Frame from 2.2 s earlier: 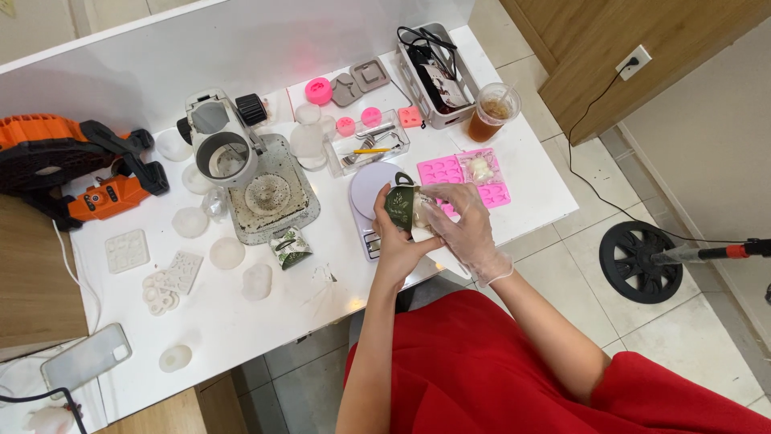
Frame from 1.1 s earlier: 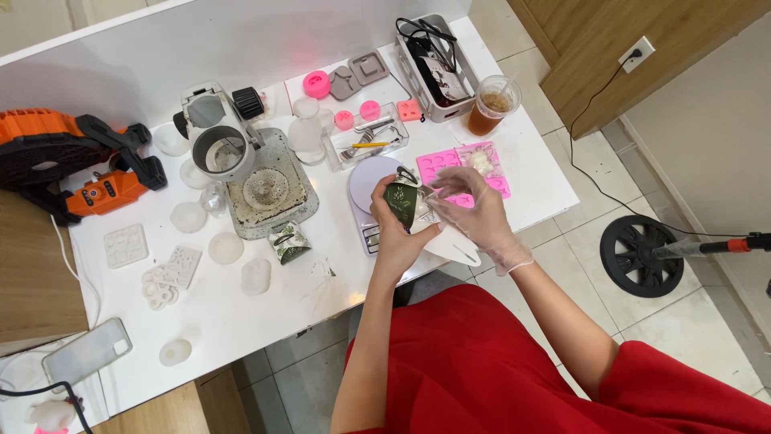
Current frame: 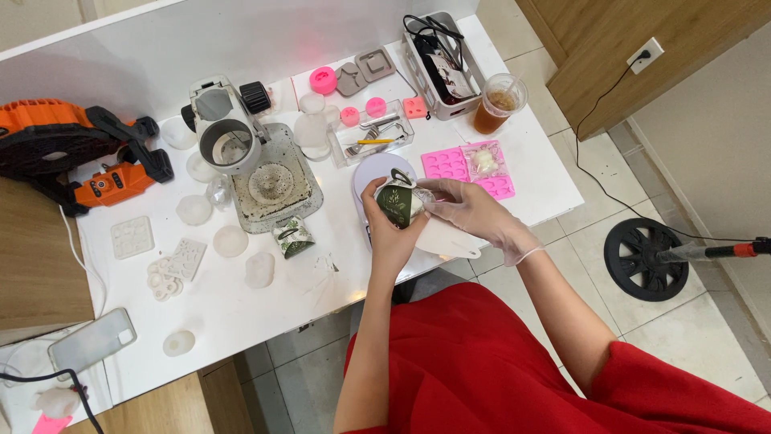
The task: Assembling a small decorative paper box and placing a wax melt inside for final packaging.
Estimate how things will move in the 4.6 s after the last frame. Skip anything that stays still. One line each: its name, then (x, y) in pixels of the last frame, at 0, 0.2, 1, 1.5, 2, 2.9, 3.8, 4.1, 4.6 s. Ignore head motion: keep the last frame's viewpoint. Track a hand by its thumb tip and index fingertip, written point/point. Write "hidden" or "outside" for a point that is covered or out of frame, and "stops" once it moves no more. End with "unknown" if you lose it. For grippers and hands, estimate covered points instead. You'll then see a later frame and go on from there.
green leaf-print paper gift box: (399, 203) (399, 206) (394, 207) (374, 210) (383, 206) (388, 202) (366, 212) (383, 207) (400, 202)
left hand: (428, 216)/(387, 178) (429, 218)/(391, 183) (422, 219)/(383, 198) (401, 215)/(359, 203) (404, 224)/(365, 201) (378, 212)/(362, 186) (376, 202)/(335, 191) (411, 204)/(356, 180) (435, 212)/(396, 175)
right hand: (429, 210)/(422, 185) (429, 213)/(418, 193) (429, 215)/(436, 187) (421, 224)/(417, 207) (403, 220)/(401, 203) (398, 203)/(399, 203) (429, 195)/(438, 167) (432, 182)/(421, 184) (430, 181)/(406, 156)

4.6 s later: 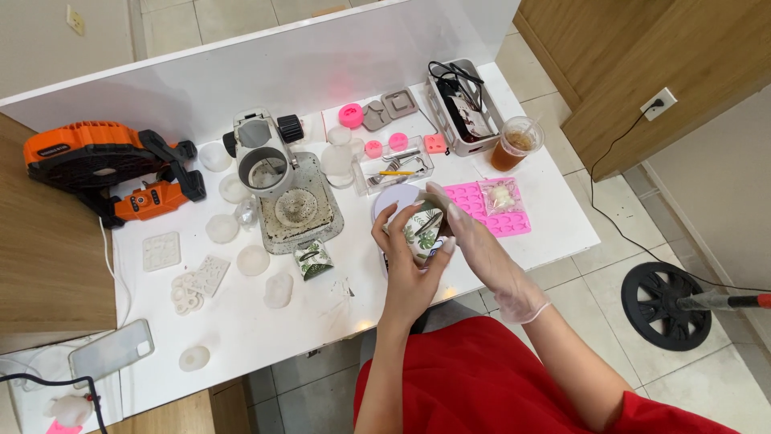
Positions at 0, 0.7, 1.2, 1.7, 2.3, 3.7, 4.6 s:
green leaf-print paper gift box: (423, 231) (416, 222) (411, 217) stops
left hand: (456, 242)/(421, 206) (423, 218)/(411, 205) (413, 219)/(412, 211) (413, 227)/(414, 212) (419, 228)/(420, 214) (420, 225)/(420, 221) (410, 226)/(408, 218)
right hand: (452, 213)/(429, 189) (437, 194)/(437, 191) (436, 206)/(434, 206) (428, 200)/(428, 199) (434, 215)/(434, 210) (422, 227)/(414, 212) (417, 228)/(414, 213)

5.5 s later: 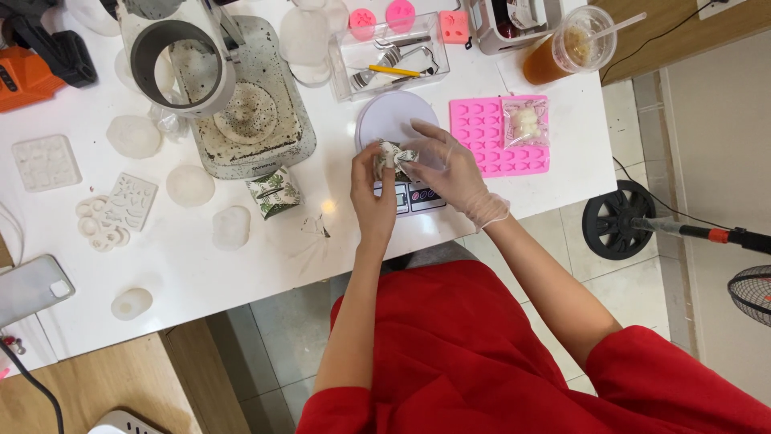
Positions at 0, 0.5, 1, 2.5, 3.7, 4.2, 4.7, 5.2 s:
left hand: (392, 167)/(381, 149) (396, 155)/(393, 149) (391, 156)/(390, 149) (395, 171)/(390, 145) (391, 161)/(389, 162) (382, 152)/(383, 159) stops
right hand: (401, 169)/(401, 147) (403, 169)/(412, 158) (412, 170)/(413, 164) (404, 166)/(407, 158) (403, 169)/(410, 167) (402, 167)/(405, 166) (401, 167)/(409, 166) (396, 164)/(399, 162)

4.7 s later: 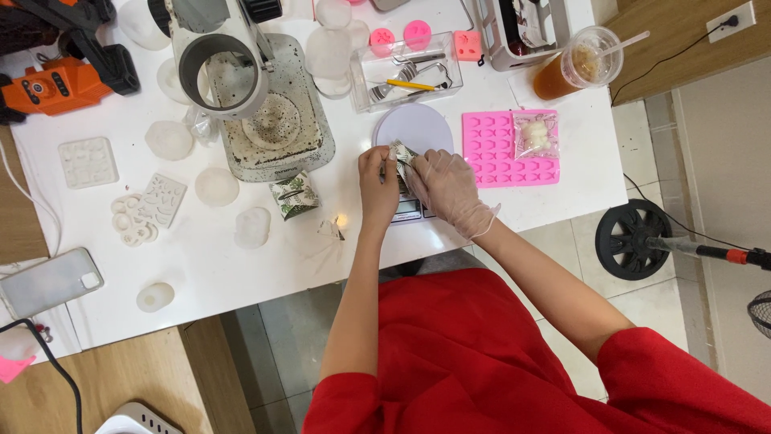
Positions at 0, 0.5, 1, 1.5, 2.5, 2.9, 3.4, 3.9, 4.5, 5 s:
green leaf-print paper gift box: (404, 165) (400, 165) (399, 171) (398, 170) (395, 170) (397, 167) (393, 187) (385, 221) (396, 268) (411, 302)
left hand: (393, 153)/(395, 166) (391, 155)/(390, 168) (378, 173)/(381, 179) (388, 164)/(384, 173) (385, 171)/(380, 170) (379, 159)/(376, 151) (383, 157)/(384, 132) (369, 207)/(363, 153) (403, 272)/(327, 184) (415, 306)/(351, 197)
right hand: (411, 172)/(419, 171) (407, 169)/(410, 168) (411, 176)/(415, 173) (404, 177)/(407, 171) (408, 173)/(408, 167) (412, 166)/(409, 161) (399, 166)/(400, 165) (411, 176)/(404, 190) (447, 223)/(434, 200) (467, 240)/(477, 261)

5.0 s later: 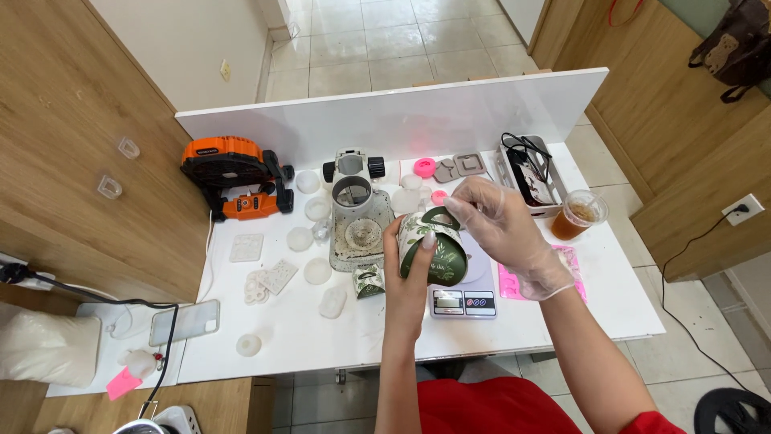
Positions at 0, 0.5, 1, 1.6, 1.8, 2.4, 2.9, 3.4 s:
green leaf-print paper gift box: (432, 250) (405, 252) (380, 229) (388, 217) (394, 218) (400, 217) (400, 215) (403, 221)
left hand: (431, 234)/(411, 215) (387, 228)/(443, 230) (334, 225)/(410, 206) (440, 251)/(342, 202) (425, 241)/(350, 194) (428, 232)/(362, 190) (424, 230)/(360, 189) (446, 241)/(372, 200)
right hand: (449, 206)/(457, 223) (437, 201)/(420, 185) (372, 193)/(393, 200) (384, 168)/(410, 188) (393, 166)/(416, 188) (397, 170)/(418, 191) (399, 174)/(424, 197) (418, 190)/(422, 187)

